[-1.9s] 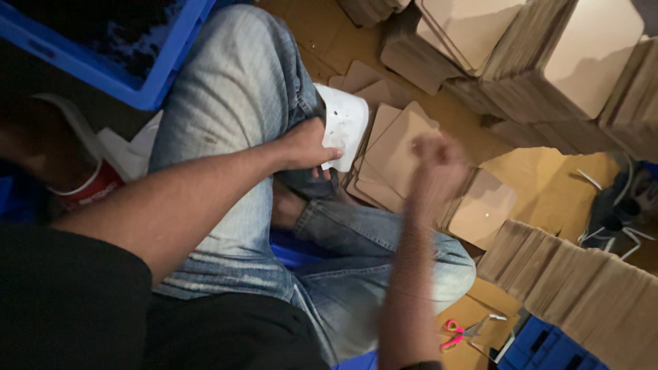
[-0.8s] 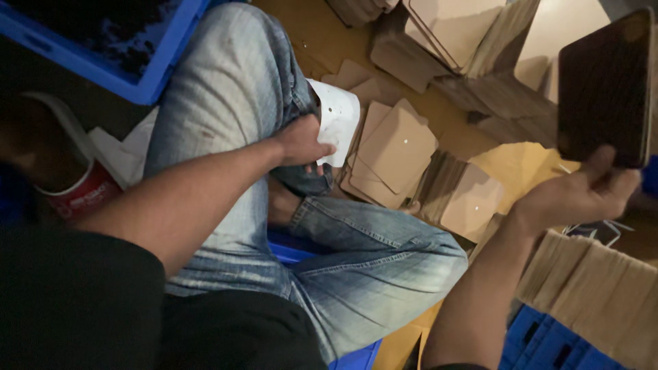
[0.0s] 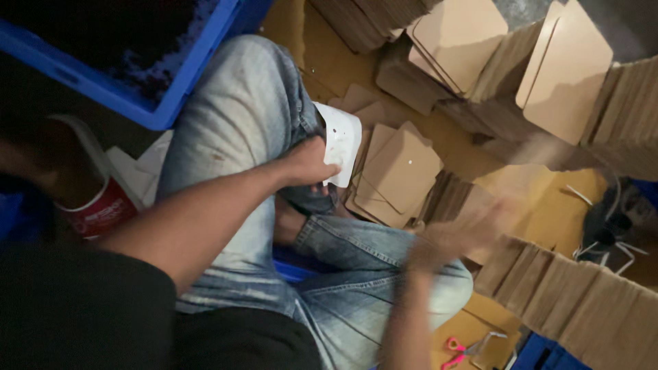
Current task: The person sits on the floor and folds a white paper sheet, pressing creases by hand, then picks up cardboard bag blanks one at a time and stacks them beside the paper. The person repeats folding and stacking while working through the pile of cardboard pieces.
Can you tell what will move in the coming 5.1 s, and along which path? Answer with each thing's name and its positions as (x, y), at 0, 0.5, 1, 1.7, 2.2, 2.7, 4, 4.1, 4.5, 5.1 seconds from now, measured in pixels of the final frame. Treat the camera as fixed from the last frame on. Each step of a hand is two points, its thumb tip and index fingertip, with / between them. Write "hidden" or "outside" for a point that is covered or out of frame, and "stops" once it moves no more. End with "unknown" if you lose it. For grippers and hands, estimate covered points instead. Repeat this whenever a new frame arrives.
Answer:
white paper sheet with small dark holes: (340, 142) (360, 121) (345, 132) (342, 154) (347, 151) (343, 144) (359, 154) (360, 155) (354, 169) (347, 162)
brown rounded cardboard blank: (519, 187) (391, 169) stops
brown rounded cardboard blank: (570, 72) (570, 72) (570, 72) (566, 85) (593, 147) (420, 184) stops
left hand: (336, 166)/(334, 169) (358, 152)/(351, 154) (343, 162)/(338, 164) (339, 182)/(333, 185) (342, 176)/(334, 181) (342, 175)/(343, 176) (352, 177)/(355, 170) (351, 180)/(354, 175) (351, 174)/(350, 165) (344, 135)/(350, 125)
right hand: (466, 214)/(507, 201) (365, 166)/(368, 163) (349, 172)/(352, 172) (588, 92)/(586, 94) (564, 190)/(595, 167) (364, 198)/(367, 191) (381, 192)/(378, 182) (369, 188)/(363, 181) (357, 209)/(354, 203) (347, 215)/(343, 208)

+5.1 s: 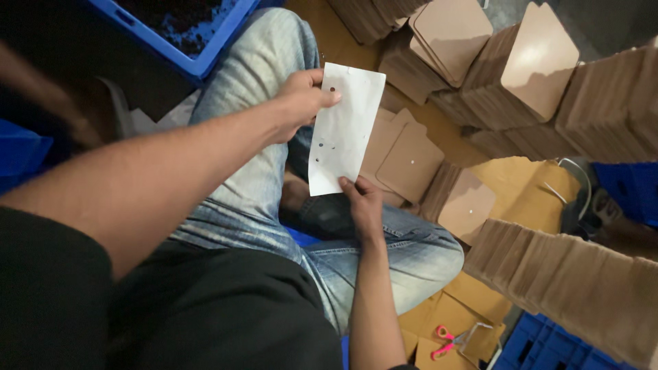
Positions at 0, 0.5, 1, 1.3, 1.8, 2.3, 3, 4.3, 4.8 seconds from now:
white paper sheet with small dark holes: (343, 128) (345, 130) (353, 172) (371, 190) (340, 161) (351, 173) (350, 52) stops
plastic packet of white sheets with red label: (142, 141) (142, 141) (142, 141) (142, 141) (142, 141) (142, 141) (119, 149) (68, 123) (117, 116)
curled white paper sheet with a hole: hidden hidden hidden hidden (181, 115) (181, 115) (181, 115) (145, 155) (150, 151)
left hand: (342, 93)/(348, 87) (355, 84)/(357, 76) (373, 144)/(382, 133) (379, 200)/(369, 185) (334, 159)/(329, 146) (257, 143)/(261, 141) (180, 138)/(167, 110) (95, 82)/(118, 100) (72, 76)/(92, 95)
right hand: (343, 181)/(339, 176) (347, 180)/(341, 172) (341, 189)/(331, 173) (370, 172)/(363, 160) (385, 188)/(365, 153) (367, 188)/(367, 177) (346, 133)/(347, 128) (356, 160)/(351, 153) (356, 160)/(351, 153)

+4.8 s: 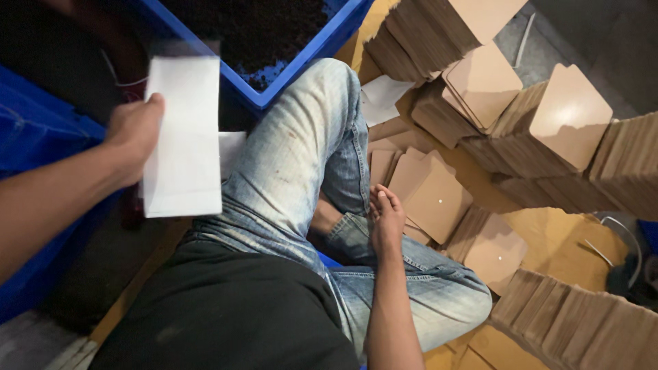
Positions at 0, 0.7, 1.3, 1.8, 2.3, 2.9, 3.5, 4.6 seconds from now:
plastic packet of white sheets with red label: (183, 132) (264, 101) (328, 54) (235, 10) hidden (386, 136) (380, 140) (388, 142)
left hand: (158, 96)/(167, 113) (252, 76)/(243, 82) (298, 56)/outside unknown
right hand: (383, 193)/(378, 187) (381, 192)/(376, 186) (383, 180)/(376, 178) (381, 164)/(374, 160) (387, 179)/(381, 173) (384, 194)/(379, 183) (377, 187)/(376, 189) (394, 188)/(390, 185)

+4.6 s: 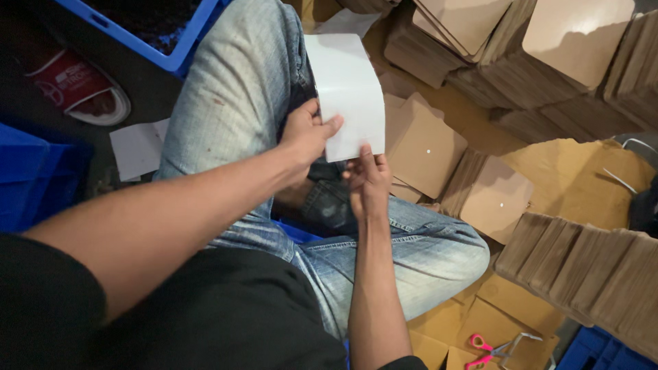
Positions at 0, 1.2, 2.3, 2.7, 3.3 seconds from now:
plastic packet of white sheets with red label: (347, 95) (351, 93) (382, 109) (371, 95) (391, 85)
left hand: (341, 117)/(339, 103) (345, 113)/(347, 110) (390, 115)/(390, 116) (380, 111)/(384, 112) (391, 87)/(401, 97)
right hand: (367, 148)/(363, 145) (371, 145)/(371, 145) (406, 146)/(404, 139) (406, 147)/(402, 145) (411, 149)/(407, 147)

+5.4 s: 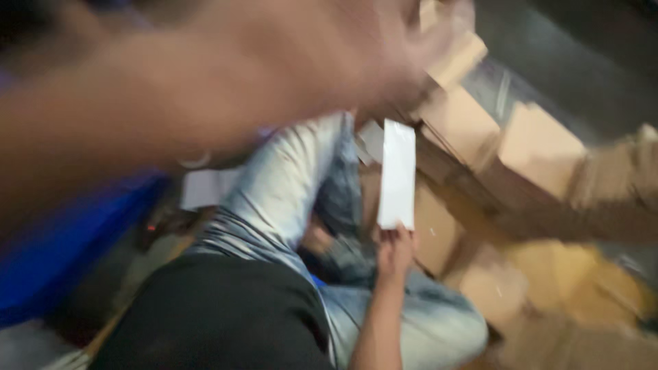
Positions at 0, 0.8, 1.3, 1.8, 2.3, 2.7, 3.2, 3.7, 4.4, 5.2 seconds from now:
white paper sheet with small dark holes: (370, 142) (384, 155) (383, 128) (189, 169) (181, 208) stops
glossy white sticker sheet: (397, 175) (397, 206) (395, 203) (387, 210) (381, 219) (377, 217) (361, 199) (346, 211) (340, 209) (373, 209)
left hand: (429, 73)/(433, 34) (382, 149)/(373, 145) (364, 126)/(371, 114) (159, 159)/(158, 164) (325, 217)/(320, 231) (380, 195)/(382, 188) (361, 190)/(370, 177) (358, 205)/(373, 188) (357, 197)/(378, 187) (381, 191)/(390, 183)
right hand: (397, 224)/(403, 216) (391, 244)/(397, 243) (393, 241)/(399, 236) (392, 244)/(400, 236) (387, 240)/(397, 225) (367, 261)/(373, 248) (396, 221)/(403, 216) (368, 178)/(370, 172) (380, 184)/(382, 181) (575, 145)/(576, 145)

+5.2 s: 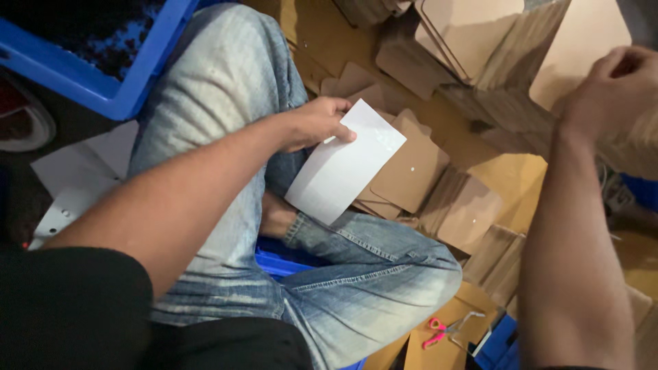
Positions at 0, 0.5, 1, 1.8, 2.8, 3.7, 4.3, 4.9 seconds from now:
glossy white sticker sheet: (343, 161) (344, 156) (338, 160) (323, 185) (314, 184) (321, 175) (324, 173) (313, 184)
brown rounded cardboard blank: (581, 51) (579, 71) (408, 166) (408, 166) (408, 166) (408, 166) (408, 166) hidden
brown rounded cardboard blank: hidden hidden (580, 77) (580, 77) (580, 77) (580, 50) (448, 133) (411, 162)
left hand: (353, 139)/(361, 118) (350, 137)/(363, 124) (346, 140)/(361, 121) (343, 148)/(357, 139) (355, 140)/(352, 138) (353, 135)/(354, 134) (353, 133)/(358, 134) (355, 136)/(361, 135)
right hand: (614, 57)/(616, 56) (536, 127)/(567, 90) (407, 180)/(410, 170) (367, 131)/(369, 128) (365, 134)/(368, 131) (580, 75)/(588, 71) (421, 182)/(443, 156) (363, 135)/(367, 131)

